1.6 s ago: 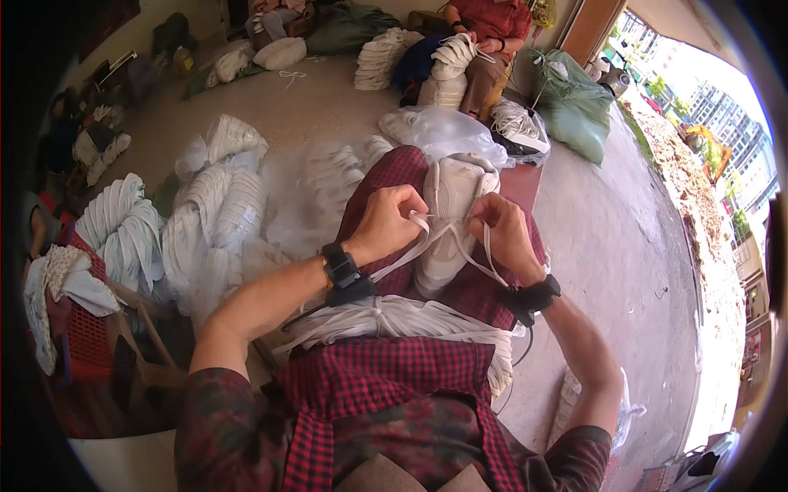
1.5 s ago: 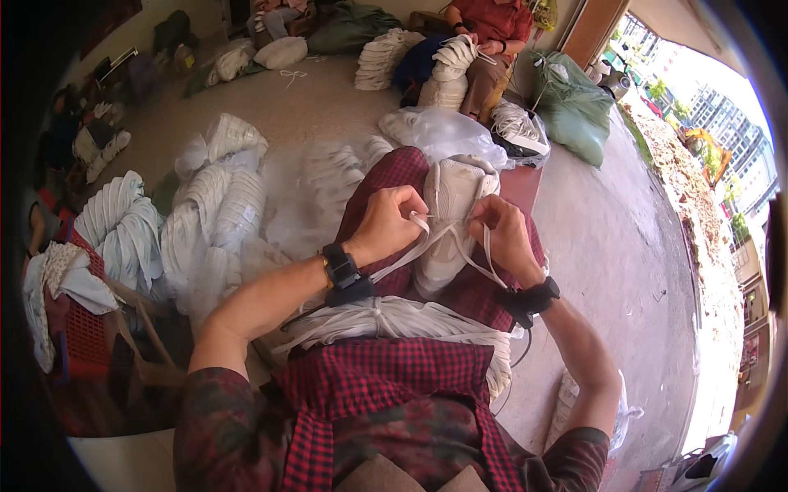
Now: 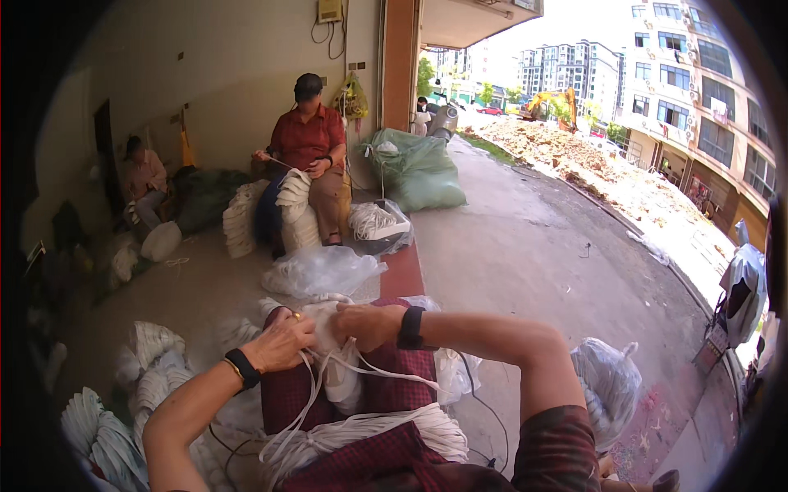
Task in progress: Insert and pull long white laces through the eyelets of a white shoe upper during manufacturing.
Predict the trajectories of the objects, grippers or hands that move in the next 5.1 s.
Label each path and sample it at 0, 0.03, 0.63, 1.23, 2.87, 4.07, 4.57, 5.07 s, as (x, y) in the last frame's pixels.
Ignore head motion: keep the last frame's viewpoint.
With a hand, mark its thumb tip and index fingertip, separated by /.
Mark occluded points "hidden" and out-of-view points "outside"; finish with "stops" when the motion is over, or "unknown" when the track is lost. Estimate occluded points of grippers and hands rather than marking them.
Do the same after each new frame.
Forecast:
white shoelace: (335, 358) (334, 357) (331, 362) (339, 353) (343, 347) (329, 350) (338, 347) (333, 340)
left hand: (310, 358)/(307, 348) (309, 357)/(307, 348) (306, 356)/(305, 352) (322, 320)/(325, 318) (335, 357)/(325, 354) (313, 354)/(304, 348) (324, 351)/(303, 352) (313, 344)/(304, 343)
right hand: (354, 347)/(345, 343) (354, 348)/(344, 343) (322, 336)/(334, 330) (331, 304)/(328, 318) (357, 339)/(358, 334) (349, 341)/(351, 338) (353, 334)/(356, 335) (380, 308)/(386, 306)

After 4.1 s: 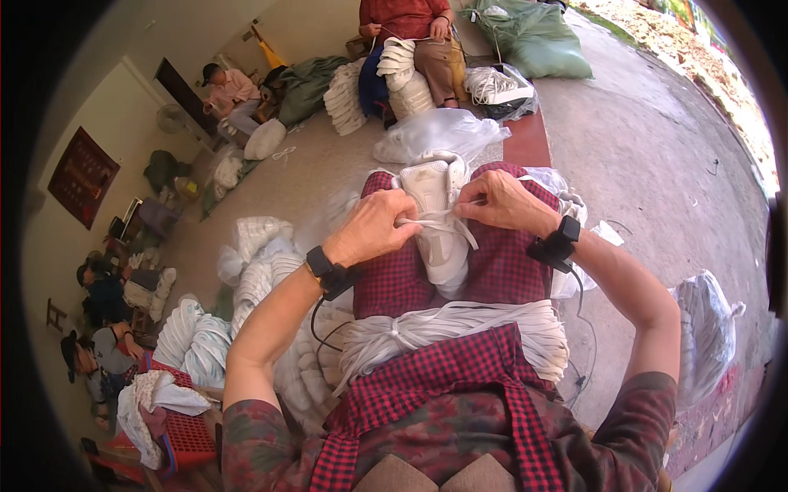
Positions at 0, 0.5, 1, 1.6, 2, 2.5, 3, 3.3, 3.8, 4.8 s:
white shoelace: (437, 221) (447, 218) (442, 209) (438, 218) (447, 213) (455, 211) (458, 209) (445, 220) (433, 227) (448, 212)
left hand: (417, 226)/(407, 219) (430, 222)/(405, 224) (418, 214)/(408, 213) (420, 220)/(413, 220) (425, 227)/(420, 223) (448, 225)/(446, 212) (448, 226)/(441, 220) (443, 231)/(439, 233) (431, 244)/(428, 243) (418, 216)/(403, 223)
right hand: (461, 212)/(464, 208) (465, 203)/(469, 205) (499, 173)/(506, 172) (471, 231)/(472, 229) (487, 213)/(482, 208) (472, 215)/(459, 213) (465, 196)/(457, 195) (459, 222)/(452, 210) (456, 227)/(438, 217) (500, 196)/(496, 183)

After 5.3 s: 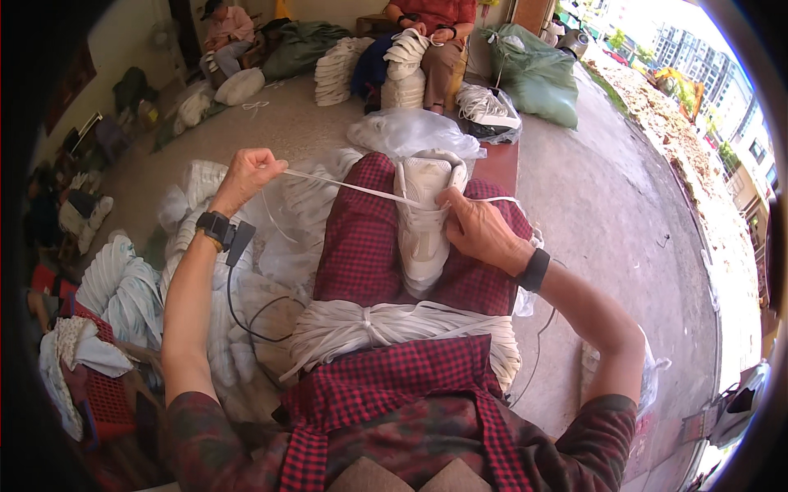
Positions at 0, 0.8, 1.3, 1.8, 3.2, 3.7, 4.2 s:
white shoelace: (416, 205) (426, 212) (422, 213) (422, 211) (430, 212) (429, 233) (421, 223)
left hand: (283, 165)/(271, 177) (403, 203)/(384, 213) (373, 195)/(366, 196) (364, 199)/(372, 185) unknown
right hand: (454, 221)/(444, 200) (457, 201)/(462, 194) (470, 220)/(477, 220) (484, 212)/(474, 193) (767, 220)/(768, 215) (526, 183)/(519, 177) (454, 209)/(457, 208)

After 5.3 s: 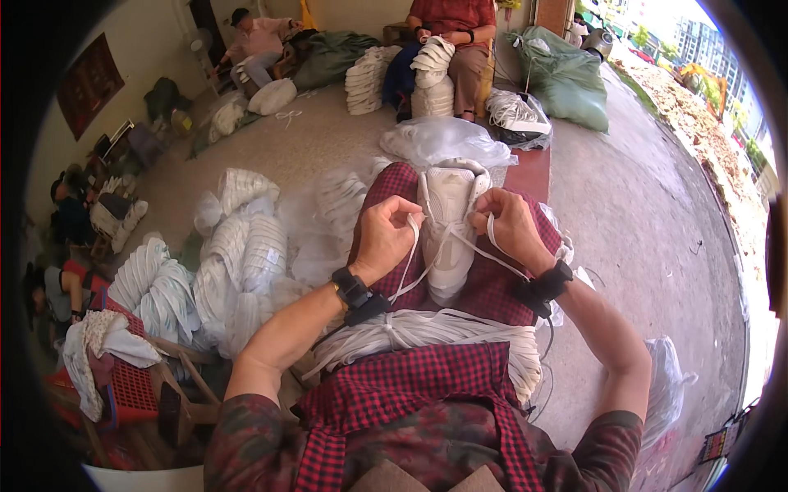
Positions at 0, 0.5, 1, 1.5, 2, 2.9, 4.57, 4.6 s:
white shoelace: (448, 230) (451, 248) (445, 227) (449, 235) (459, 228) (457, 225) (462, 218) (462, 218)
left hand: (422, 216)/(420, 214) (409, 221)/(424, 211) (410, 211)/(422, 208) (433, 205)/(428, 199) (455, 114)/(465, 123) (347, 119)/(367, 123) (444, 249)/(437, 232) (448, 246)/(441, 230)
right hand: (476, 216)/(481, 213) (466, 227)/(462, 211) (474, 215)/(471, 214) (457, 197)/(464, 198) (467, 121)/(462, 132) (542, 154)/(528, 180) (490, 223)/(490, 212) (489, 223)/(490, 212)

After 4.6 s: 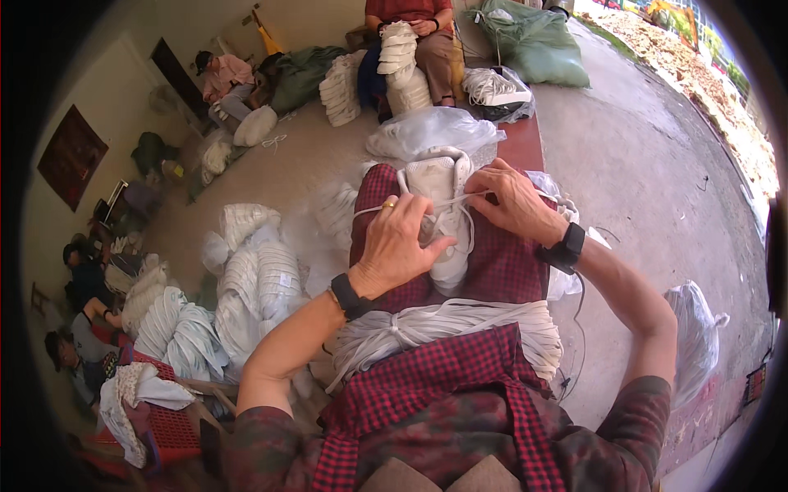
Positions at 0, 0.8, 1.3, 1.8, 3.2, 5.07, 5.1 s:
white shoelace: (446, 205) (434, 209) (432, 209) (429, 209) (439, 204) (431, 205) (431, 205)
left hand: (438, 236)/(426, 222) (403, 227)/(400, 231) (399, 244)/(397, 235) (387, 194)/(387, 187) (404, 220)/(399, 208) stops
right hand: (474, 204)/(473, 193) (469, 201)/(473, 198) (470, 201)/(474, 198) (473, 208)/(485, 208) (488, 204)/(487, 199) (466, 203)/(456, 185) (464, 203)/(454, 185)

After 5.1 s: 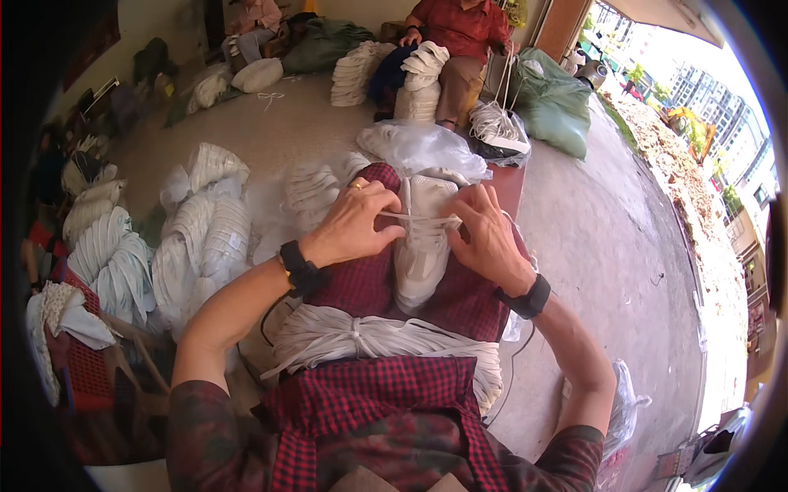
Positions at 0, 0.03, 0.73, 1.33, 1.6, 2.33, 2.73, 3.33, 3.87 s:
left hand: (396, 224)/(392, 211) (399, 225)/(394, 213) (410, 213)/(397, 216) (403, 214)/(393, 214) (395, 219)/(375, 217) (352, 220)/(351, 202) (347, 212)/(359, 197) (389, 215)/(398, 209) (358, 206)/(357, 201)
right hand: (458, 232)/(456, 211) (456, 231)/(454, 211) (444, 229)/(445, 220) (474, 227)/(476, 221) (476, 227)/(480, 223) (544, 240)/(544, 241) (517, 239)/(511, 220) (472, 240)/(470, 231) (489, 232)/(495, 229)

